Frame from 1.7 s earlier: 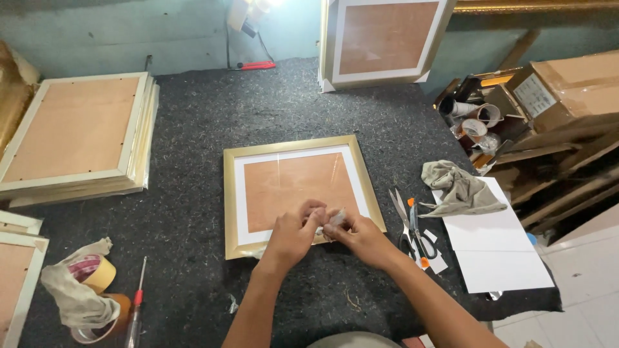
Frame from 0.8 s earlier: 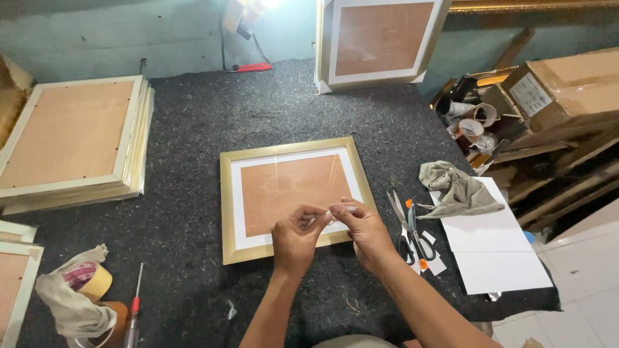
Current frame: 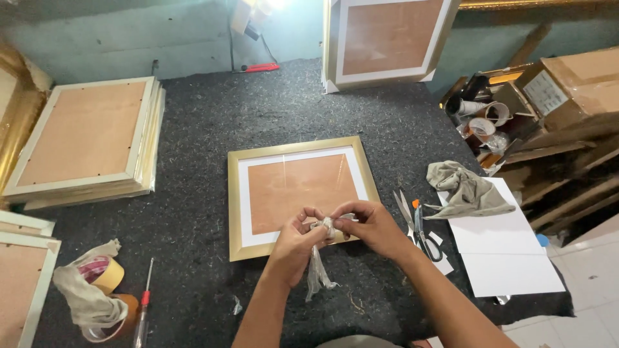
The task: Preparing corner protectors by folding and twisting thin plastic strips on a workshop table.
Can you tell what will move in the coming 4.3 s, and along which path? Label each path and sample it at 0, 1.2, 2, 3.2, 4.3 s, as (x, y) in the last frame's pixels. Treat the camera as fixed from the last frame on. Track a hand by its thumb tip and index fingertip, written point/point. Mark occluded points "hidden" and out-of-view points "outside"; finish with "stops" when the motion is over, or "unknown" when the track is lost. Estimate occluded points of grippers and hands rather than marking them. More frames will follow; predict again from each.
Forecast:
crumpled translucent plastic strip: (325, 230) (328, 222) (324, 218) (333, 212) (335, 211)
left hand: (329, 231)/(322, 218) (341, 219)/(334, 212) (332, 216)/(322, 208) (336, 213)/(328, 206) (336, 216)/(330, 207)
right hand: (334, 225)/(333, 216) (334, 209)/(335, 216) (332, 216)/(330, 208) (337, 216)/(353, 204) (339, 215)/(357, 206)

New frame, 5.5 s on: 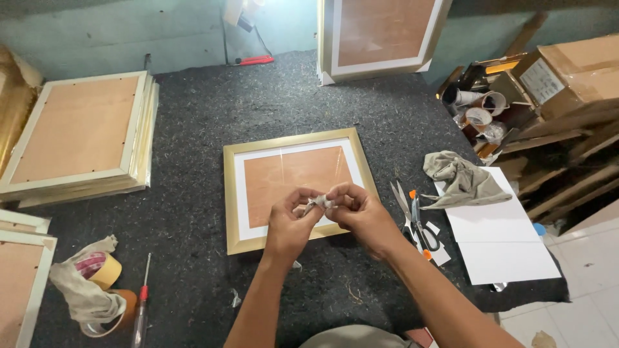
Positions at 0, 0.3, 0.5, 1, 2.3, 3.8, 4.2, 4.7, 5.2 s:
crumpled translucent plastic strip: (320, 203) (321, 201) (322, 199) (327, 196) (337, 198) (324, 221) (327, 222) (322, 221) (328, 229)
left hand: (324, 208)/(320, 195) (332, 204)/(325, 202) (328, 204)/(323, 202) (323, 202)/(323, 205) (329, 204)/(341, 208) (323, 209)/(317, 193) (327, 231)/(320, 220) (319, 223)/(308, 218) (333, 236)/(324, 227)
right hand: (323, 214)/(327, 198) (325, 202)/(328, 193) (329, 195)/(332, 190) (334, 189)/(336, 193) (338, 198)/(331, 200) (318, 232)/(320, 234) (325, 213)/(332, 218) (326, 215)/(326, 205) (325, 206)/(335, 219)

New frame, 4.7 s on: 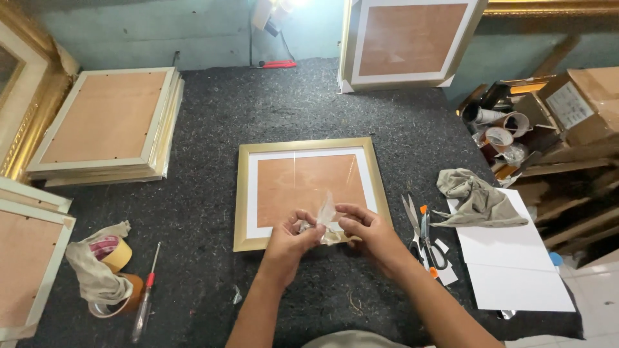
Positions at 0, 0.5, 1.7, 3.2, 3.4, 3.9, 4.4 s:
crumpled translucent plastic strip: (328, 225) (333, 234) (329, 233) (336, 222) (338, 218) (362, 209) (395, 198)
left hand: (325, 227)/(315, 222) (338, 241)/(330, 231) (333, 223)/(334, 219) (327, 215)/(335, 225) (333, 216)/(335, 227) (346, 212)/(351, 231) (394, 215)/(402, 226)
right hand: (332, 220)/(333, 210) (333, 211)/(341, 225) (330, 221)/(329, 221) (333, 219)/(338, 213) (341, 208)/(348, 215) (382, 197)/(385, 207) (390, 205)/(375, 214)

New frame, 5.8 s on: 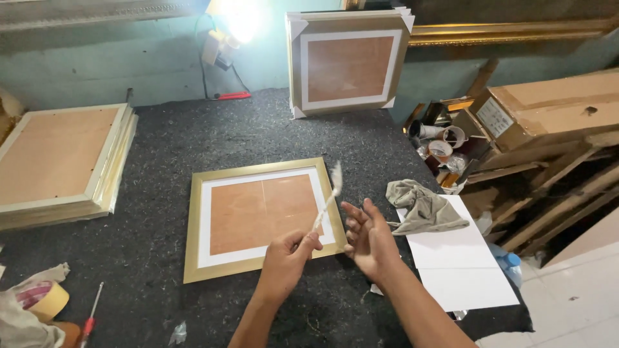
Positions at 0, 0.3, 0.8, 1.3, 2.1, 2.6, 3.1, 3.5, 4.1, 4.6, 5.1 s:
crumpled translucent plastic strip: (328, 202) (329, 217) (296, 240) (276, 236) (292, 245) (282, 241) (285, 246) (282, 249) (288, 249) (288, 247) (286, 241)
left hand: (314, 233)/(320, 252) (301, 233)/(307, 240) (297, 247)/(278, 237) (275, 238)/(274, 223) (296, 255)/(288, 247) (286, 243)/(277, 241) (289, 250)/(281, 244) (288, 256)/(284, 246) (291, 253)/(294, 244) (290, 249)/(291, 243) (277, 243)/(278, 237)
right hand: (366, 199)/(343, 205) (351, 203)/(340, 199) (308, 229)/(315, 239) (280, 245)/(283, 246) (296, 241)/(304, 237) (285, 247)/(280, 235) (293, 252)/(294, 238) (289, 250)/(291, 253) (302, 246)/(310, 242) (289, 247)/(288, 243) (294, 236)/(303, 235)

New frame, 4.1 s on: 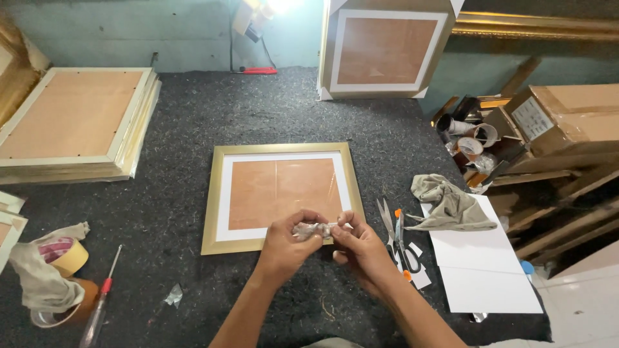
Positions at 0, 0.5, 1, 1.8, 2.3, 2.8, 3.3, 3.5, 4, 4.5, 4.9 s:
left hand: (321, 235)/(325, 226) (319, 231)/(320, 225) (302, 223)/(304, 218) (302, 232)/(303, 226) stops
right hand: (332, 229)/(341, 225) (319, 228)/(317, 224) (320, 218)/(327, 218) (320, 225)/(324, 227) stops

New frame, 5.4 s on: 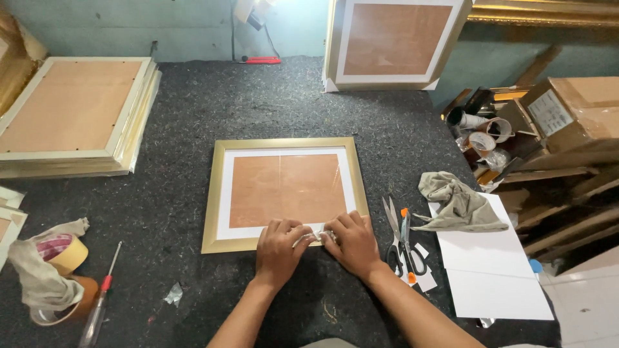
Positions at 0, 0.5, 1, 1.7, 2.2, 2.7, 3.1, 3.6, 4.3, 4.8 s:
crumpled translucent plastic strip: (317, 235) (323, 229) (327, 235) (329, 232) (305, 200) (326, 224) (321, 226) (321, 229) (323, 223) (325, 229)
left hand: (311, 237)/(310, 233) (307, 229)/(308, 226) (312, 235)/(313, 233) (317, 236)/(316, 233) (299, 212)/(299, 212) (321, 235)/(311, 223) (317, 229)/(314, 220) (320, 234)/(318, 218) (321, 230)/(317, 226) (322, 234)/(310, 223)
right hand: (322, 235)/(326, 232) (341, 223)/(338, 230) (315, 245)/(328, 232) (332, 225)/(339, 240) (339, 216)/(336, 235) (337, 218)/(342, 218) (329, 225)/(335, 219) (323, 237)/(322, 223) (327, 232)/(329, 214) (320, 237)/(336, 239)

